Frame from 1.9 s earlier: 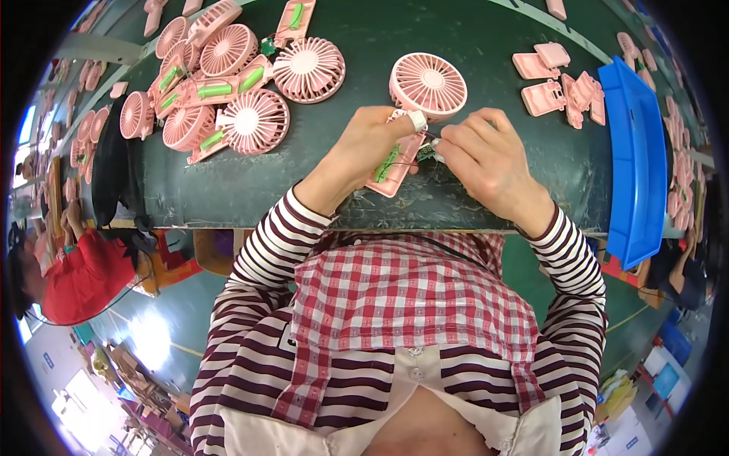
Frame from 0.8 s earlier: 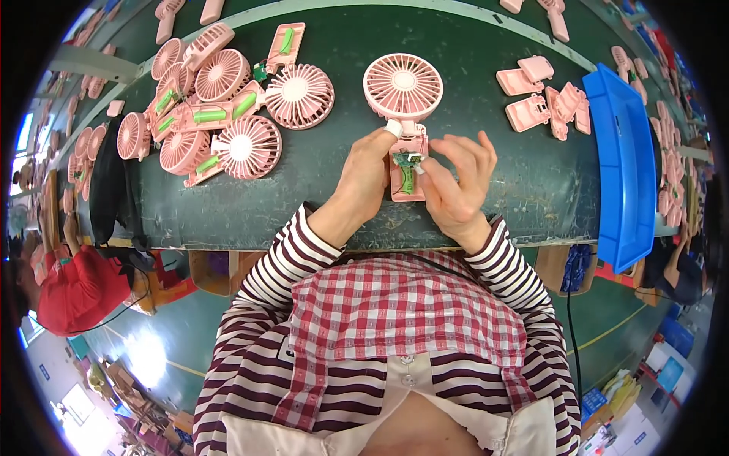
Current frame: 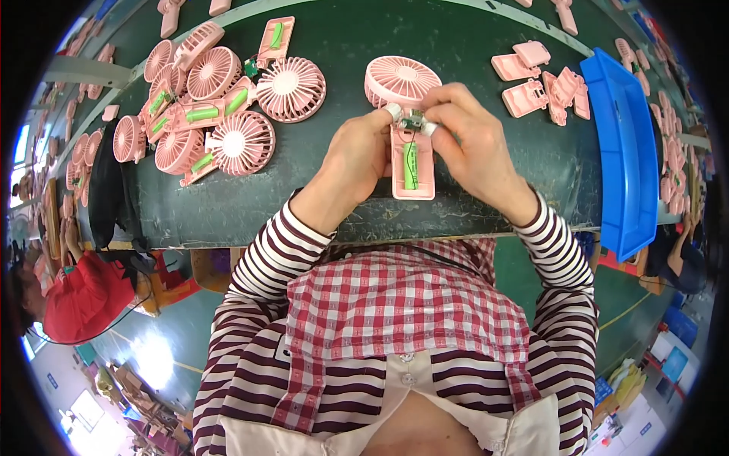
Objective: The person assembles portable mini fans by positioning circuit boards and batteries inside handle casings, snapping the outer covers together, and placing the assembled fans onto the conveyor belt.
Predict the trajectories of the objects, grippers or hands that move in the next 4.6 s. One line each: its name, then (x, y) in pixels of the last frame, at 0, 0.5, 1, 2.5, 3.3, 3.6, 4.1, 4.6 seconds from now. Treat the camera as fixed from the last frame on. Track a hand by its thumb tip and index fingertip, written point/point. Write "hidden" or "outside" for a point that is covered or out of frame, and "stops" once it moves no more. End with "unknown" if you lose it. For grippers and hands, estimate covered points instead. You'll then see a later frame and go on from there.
pink mini fan: (407, 112) (407, 114) (406, 115) (407, 125) (387, 88) (379, 82) (385, 86) (405, 97)
left hand: (391, 107)/(415, 115) (386, 108)/(416, 111) (388, 112)/(414, 116) (408, 144)/(418, 149) (404, 111)/(411, 106) (397, 100)/(401, 92) (405, 103)/(408, 88) (415, 119)/(419, 108)
right hand: (437, 129)/(433, 118) (436, 126)/(433, 118) (437, 133)/(430, 123) (429, 158)/(429, 148) (419, 143)/(433, 113) (404, 126)/(419, 105) (427, 110)/(432, 93) (446, 137)/(443, 107)

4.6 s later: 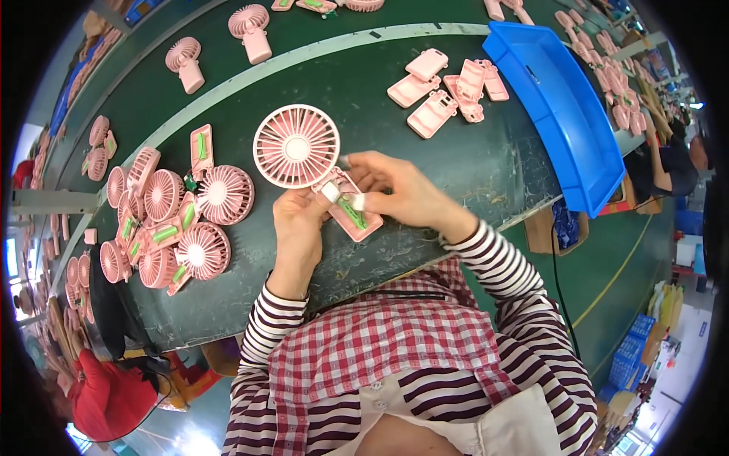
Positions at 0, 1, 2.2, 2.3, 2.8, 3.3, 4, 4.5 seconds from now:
pink mini fan: (316, 171) (339, 178) (351, 167) (351, 167) (344, 169) (338, 163) (339, 147) (301, 50)
pink handle cover: (427, 64) (388, 73) (367, 218) (368, 218) (370, 217) (368, 216) (372, 193) (328, 68)
left hand: (331, 187)/(333, 174) (329, 207)/(338, 204) (310, 194)/(337, 194) (310, 194)/(338, 194) (330, 197)/(341, 195) (320, 202)/(331, 186) (341, 194)/(338, 170) (322, 162)/(325, 157)
right hand: (362, 193)/(353, 165) (389, 98)/(392, 63) (357, 248)/(347, 206) (358, 248)/(348, 209) (354, 246)/(350, 207) (342, 234)/(344, 223) (344, 214)/(340, 195) (302, 78)/(306, 64)

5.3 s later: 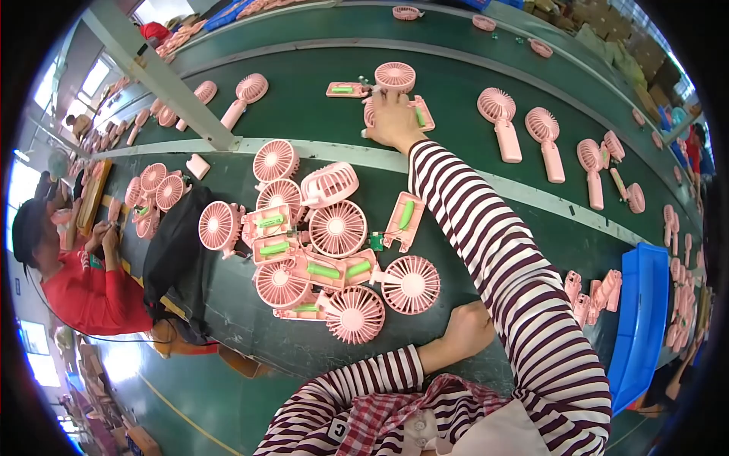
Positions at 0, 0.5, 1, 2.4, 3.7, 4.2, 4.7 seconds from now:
pink mini fan: (385, 113) (480, 184) (540, 330) (594, 351) (539, 360) (539, 376) (573, 354)
pink fan head with wired open handle: (394, 78) (394, 78) (394, 78) (469, 124) (383, 283) stops
left hand: (491, 314)/(488, 317) (502, 306)/(503, 302) (499, 271)/(499, 258) (481, 153)/(483, 127) (430, 298)/(434, 262) (471, 306)/(478, 292) (479, 337)/(481, 343)
right hand: (367, 130)/(380, 94) (494, 152)/(478, 142) (564, 313)/(546, 294) (598, 341)/(605, 309) (551, 339)/(553, 328) (525, 369)/(548, 346) (586, 318)/(586, 294)

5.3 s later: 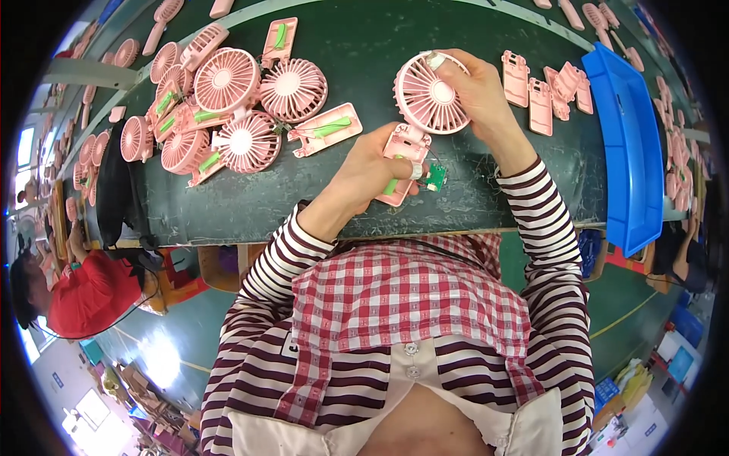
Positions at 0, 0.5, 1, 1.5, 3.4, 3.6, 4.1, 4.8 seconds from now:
pink mini fan: (424, 112) (425, 108) (402, 96) (419, 116) (412, 105) (412, 105) (414, 106) (412, 114)
left hand: (415, 168)/(422, 145) (423, 132)/(420, 139) (397, 108)/(411, 118) (413, 134)/(426, 144) (401, 103)/(425, 105) (402, 103)/(424, 105) (403, 108)/(423, 112) (415, 137)/(423, 141)
right hand: (434, 60)/(426, 57) (433, 57)/(424, 55) (430, 136)/(434, 121) (419, 139)/(419, 127) (442, 119)/(437, 111) (443, 119)/(438, 111) (447, 128)/(435, 119) (435, 149)/(428, 136)

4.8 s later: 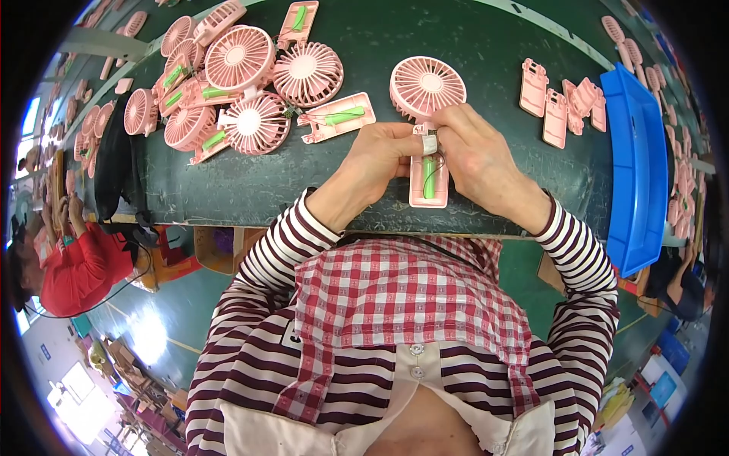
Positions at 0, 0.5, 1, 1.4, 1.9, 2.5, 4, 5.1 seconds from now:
pink mini fan: (428, 112) (427, 115) (428, 115) (428, 117) (413, 94) (415, 89) (423, 118) (426, 114)
pink handle cover: (533, 88) (533, 88) (533, 88) (533, 88) (533, 88) (533, 88) (488, 144) (445, 163)
left hand: (428, 135)/(436, 140) (429, 144)/(435, 144) (424, 140)/(433, 146) (423, 130)/(436, 139) (424, 122)/(432, 122) (426, 121)/(431, 106) (427, 141)/(437, 141) (437, 127)/(447, 139)
right hand: (448, 149)/(442, 135) (445, 154)/(442, 142) (450, 146)/(446, 140) (449, 150)/(446, 144) (450, 137)/(448, 121) (436, 129)/(437, 105) (494, 166)/(507, 131) (448, 180)/(456, 141)

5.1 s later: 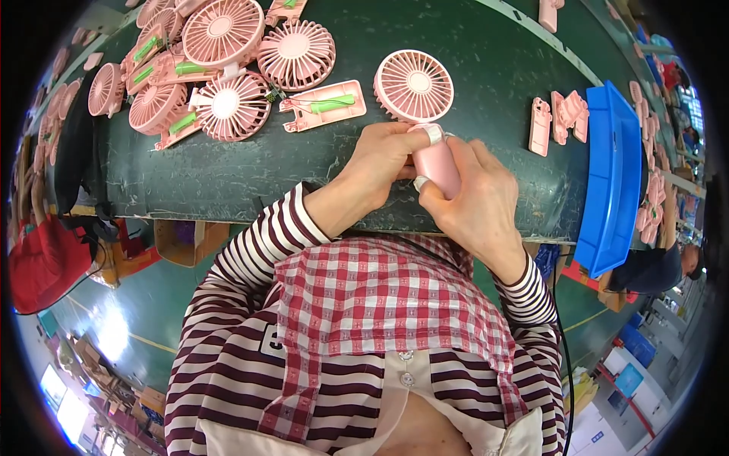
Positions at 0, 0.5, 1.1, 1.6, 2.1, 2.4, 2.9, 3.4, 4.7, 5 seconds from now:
pink mini fan: (419, 109) (422, 111) (418, 109) (431, 105) (434, 101) (437, 100) (435, 99) (443, 80) outside outside
pink handle cover: (436, 163) (436, 164) (435, 166) (439, 167) (442, 165) (443, 162) (447, 159) (452, 138) outside outside
left hand: (430, 125)/(437, 137) (437, 132)/(439, 136) (430, 126)/(436, 132) (441, 130)/(446, 130) (441, 130)/(452, 123) (444, 129)/(453, 122) (448, 144)/(454, 122) (452, 113)/(461, 112) (456, 110)/(457, 102) (465, 124)/(459, 114)
right hand: (437, 180)/(449, 141) (436, 181)/(451, 144) (441, 180)/(457, 161) (434, 170)/(425, 160) (424, 172)/(429, 158) (425, 169)/(429, 153) (432, 167)/(431, 146) (441, 136)/(435, 126) outside outside

